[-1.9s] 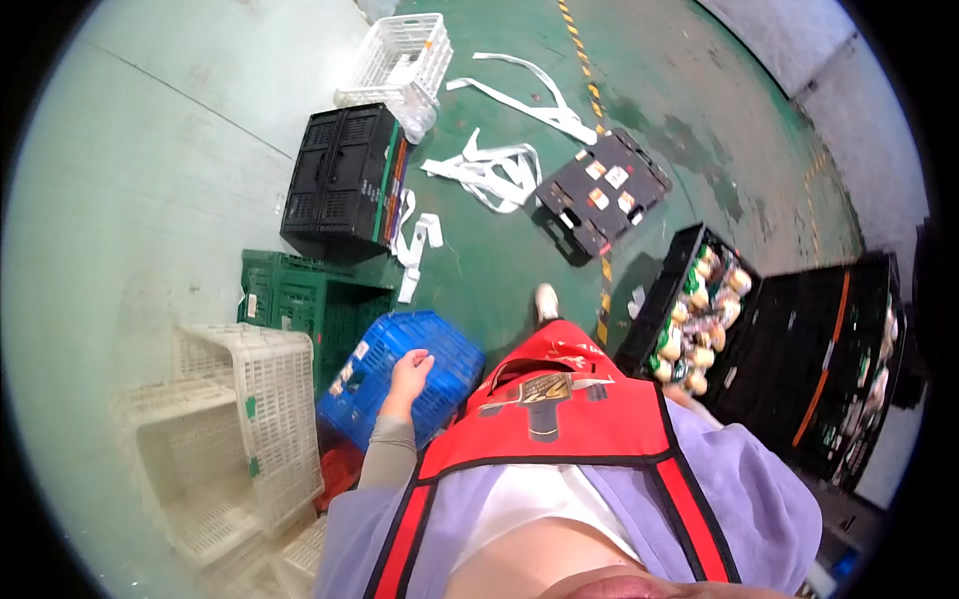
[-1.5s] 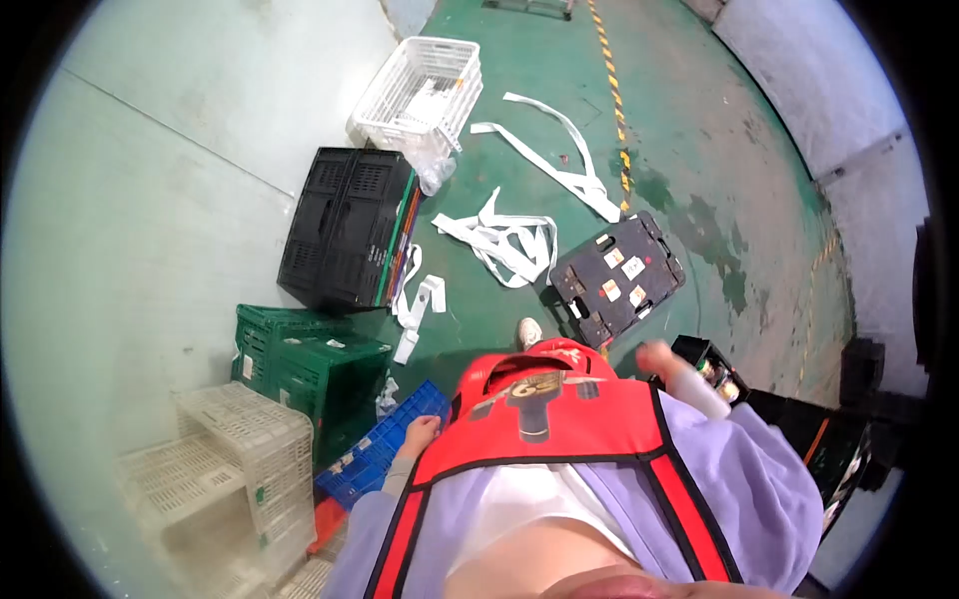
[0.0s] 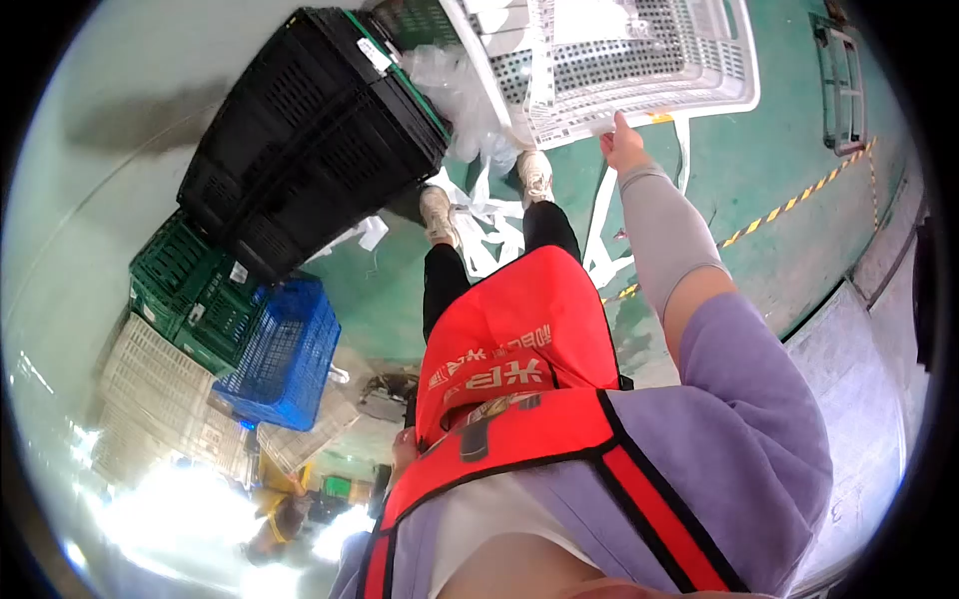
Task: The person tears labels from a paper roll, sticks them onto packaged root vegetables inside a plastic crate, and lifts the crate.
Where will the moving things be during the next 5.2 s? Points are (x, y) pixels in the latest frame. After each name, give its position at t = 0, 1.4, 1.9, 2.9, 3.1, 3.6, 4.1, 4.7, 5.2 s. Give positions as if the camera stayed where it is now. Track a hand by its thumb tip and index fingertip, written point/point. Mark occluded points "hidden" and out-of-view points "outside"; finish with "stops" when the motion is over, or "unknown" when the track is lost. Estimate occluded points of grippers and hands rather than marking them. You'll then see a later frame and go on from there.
white plastic basket: (607, 52) (522, 197) (226, 249) (216, 241) (216, 241) (216, 241) (216, 241) hidden hidden
long paper label strip: hidden hidden (214, 299) (260, 338) (240, 368) (225, 399) (274, 487) (342, 504) (311, 491)
left hand: (415, 431)/(418, 431) (360, 387)/(365, 382) (360, 400)/(367, 393) (284, 415)/(278, 405) (243, 413)/(229, 401) (228, 454)/(219, 436) (288, 521)/(279, 512) (384, 508)/(384, 502) (363, 495)/(364, 496)
right hand: (624, 109)/(621, 122) (660, 413)/(680, 365) (276, 336)/(282, 331) (232, 343)/(238, 337) (229, 359)/(235, 352) (244, 389)/(233, 365) (239, 473)/(252, 479) (305, 517)/(307, 516) (291, 502)/(291, 500)

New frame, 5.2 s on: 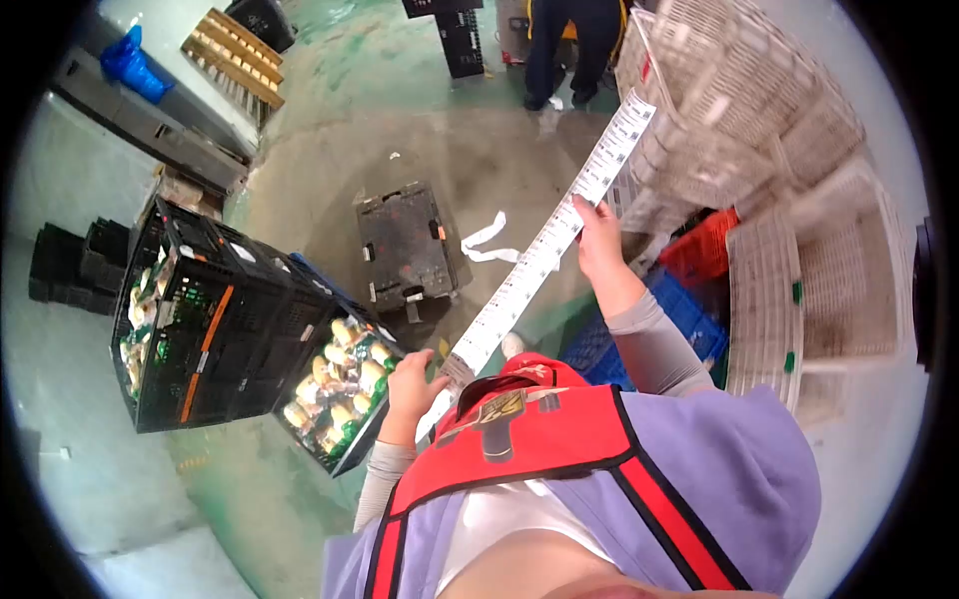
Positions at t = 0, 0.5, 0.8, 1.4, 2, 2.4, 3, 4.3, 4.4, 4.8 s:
long paper label strip: (536, 262) (436, 118) (399, 65) (378, 9) (352, 5) outside outside outside outside outside
left hand: (445, 378)/(431, 355) (448, 126)/(432, 99) (393, 40)/(402, 43) (376, 8)/(374, 9) (348, 3)/(352, 3) outside outside outside outside outside
right hand: (577, 200)/(574, 196) (465, 133)/(467, 128) (443, 83)/(444, 76) outside outside outside outside outside outside outside

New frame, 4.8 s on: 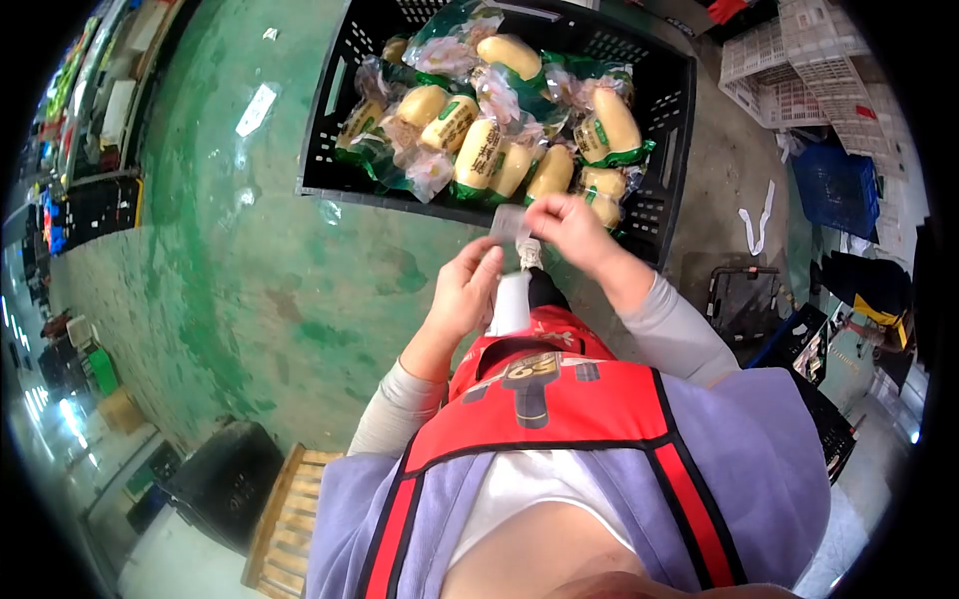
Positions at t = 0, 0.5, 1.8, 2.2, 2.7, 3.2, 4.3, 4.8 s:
long paper label strip: (509, 299) (495, 236) (542, 266) (537, 233) (557, 263) (553, 237) (557, 261) (577, 287)
small white label: (509, 222) (498, 164) stops
small white label: hidden hidden hidden hidden hidden (551, 191) (548, 172) (548, 172)
left hand: (495, 253)/(497, 244) (484, 261)/(479, 251) (537, 276)/(540, 271) (534, 240)/(536, 232) (562, 274)/(562, 260) (539, 235)/(541, 242) (560, 272)/(551, 241) (560, 287)/(558, 282)
right hand: (529, 217)/(527, 218) (511, 167)/(527, 167) (623, 135)/(627, 134) (604, 140)/(607, 130) (575, 258)/(577, 247) (570, 186)/(567, 185) (575, 253)/(573, 248) (601, 180)/(604, 174)

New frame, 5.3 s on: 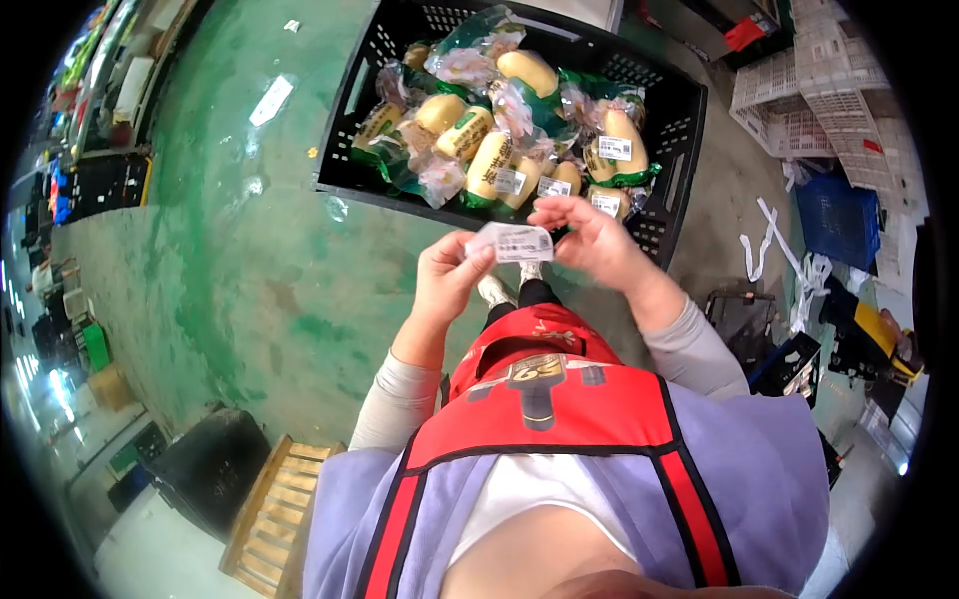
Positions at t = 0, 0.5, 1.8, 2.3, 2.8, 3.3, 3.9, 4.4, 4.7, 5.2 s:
long paper label strip: (511, 244) (468, 199) (494, 170) (461, 169) (467, 169) (479, 192) (420, 196) (360, 222) (389, 208) (392, 209)
green-trimmed bag of root vegetables: (451, 127) (451, 127) (451, 127) (451, 127) (451, 127) (451, 127) (430, 139) (627, 125) (588, 113) (573, 137)
small white label: hidden hidden hidden hidden (482, 136) (474, 126) (566, 130) (636, 139) (574, 113) (543, 105)
left hand: (493, 252)/(492, 247) (466, 206)/(464, 199) (500, 149)/(498, 146) (458, 146)/(460, 149) (468, 162)/(464, 159) (477, 193)/(478, 185) (412, 201)/(407, 191) (345, 204)/(338, 224) (376, 198)/(365, 221) (377, 223)/(376, 224)
right hand: (554, 234)/(544, 213) (486, 199)/(481, 178) (538, 64)/(537, 65) (520, 63)/(529, 47) (486, 102)/(485, 103) (455, 112)/(444, 107) (436, 107)/(435, 98) (661, 94)/(654, 94) (623, 73)/(641, 65) (434, 141)/(436, 145)

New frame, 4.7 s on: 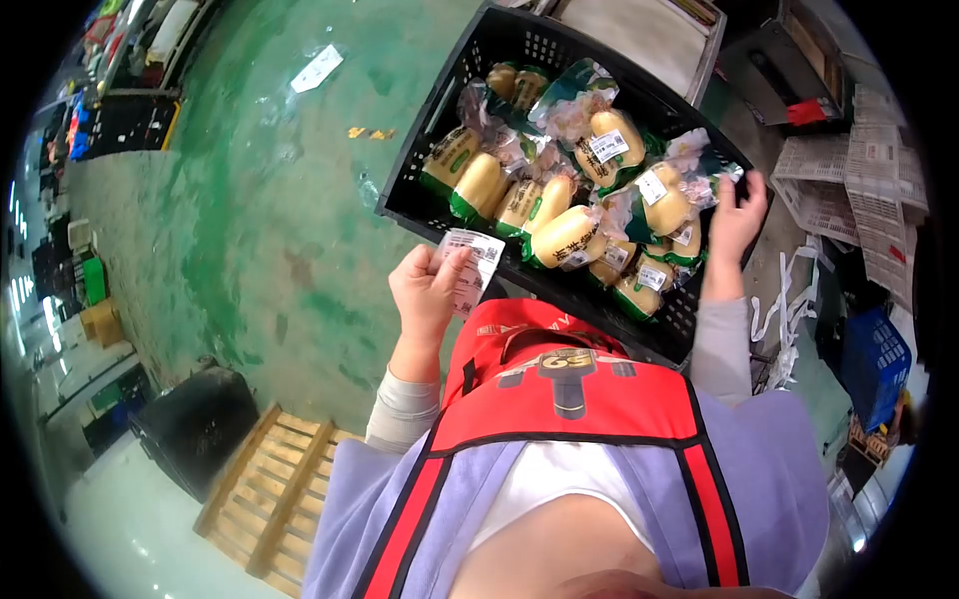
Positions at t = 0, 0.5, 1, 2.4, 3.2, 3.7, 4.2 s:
long paper label strip: (469, 267) (469, 265) (457, 251) (470, 289) (440, 270) (470, 247) (466, 263)
green-trimmed bag of root vegetables: (571, 238) (571, 238) (571, 238) (669, 167) stops
green-trimmed bag of root vegetables: (665, 196) (652, 215) stops
green-trimmed bag of root vegetables: (482, 183) (482, 183) (482, 183) (482, 183) (502, 196) (647, 280) (642, 283)
small white label: hidden (502, 192) (474, 170) (481, 172) (605, 261) (654, 302) (652, 299)
left hand: (457, 252)/(443, 276) (453, 277)/(450, 276) (433, 262)/(432, 256) (450, 271)/(454, 264) (420, 240)/(425, 253) (458, 226)/(446, 248) (463, 247)/(466, 253)
right hand: (715, 178)/(731, 173) (518, 194)/(519, 197) (499, 174)/(511, 166) (733, 140)/(745, 142) (547, 214)/(547, 206) (694, 294)/(692, 291) (495, 238)/(496, 238)

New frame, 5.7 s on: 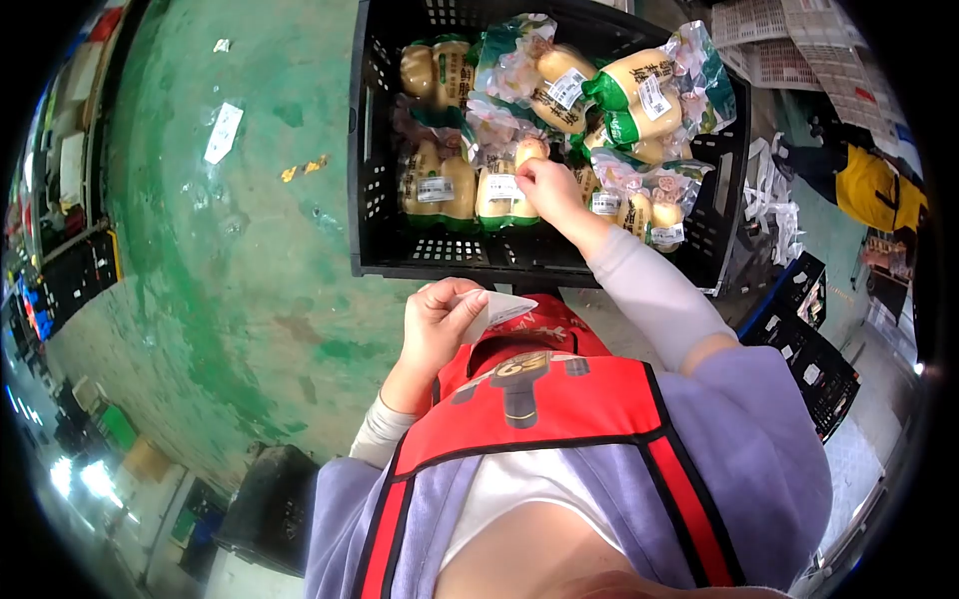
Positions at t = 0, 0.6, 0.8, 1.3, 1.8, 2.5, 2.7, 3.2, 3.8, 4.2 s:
long paper label strip: (501, 310) (508, 273) (524, 272) (548, 272) (456, 261) (454, 298) (459, 299) (471, 293) (460, 290) (432, 287)
green-trimmed bag of root vegetables: (560, 87) (560, 87) (560, 87) (560, 87) (560, 87) (560, 87) (560, 87) (558, 96) (411, 173) (402, 207)
small white label: hidden hidden hidden (560, 258) (447, 146) (435, 79) stops
left hand: (483, 297)/(477, 298) (471, 251)/(475, 250) (530, 275)/(498, 224) (528, 254)/(523, 265) (444, 238)/(439, 236) (446, 297)/(446, 290) (454, 301)/(455, 290) (458, 286)/(463, 283) (446, 284)/(451, 288) (417, 265)/(420, 277)
right hand: (518, 182)/(523, 175) (533, 281)/(521, 250) (552, 274)/(549, 256) (580, 267)/(581, 256) (470, 151)/(467, 145) (431, 71)/(416, 73) (427, 60)/(421, 50) (557, 102)/(537, 77) (390, 240)/(382, 234) (448, 253)/(449, 250)

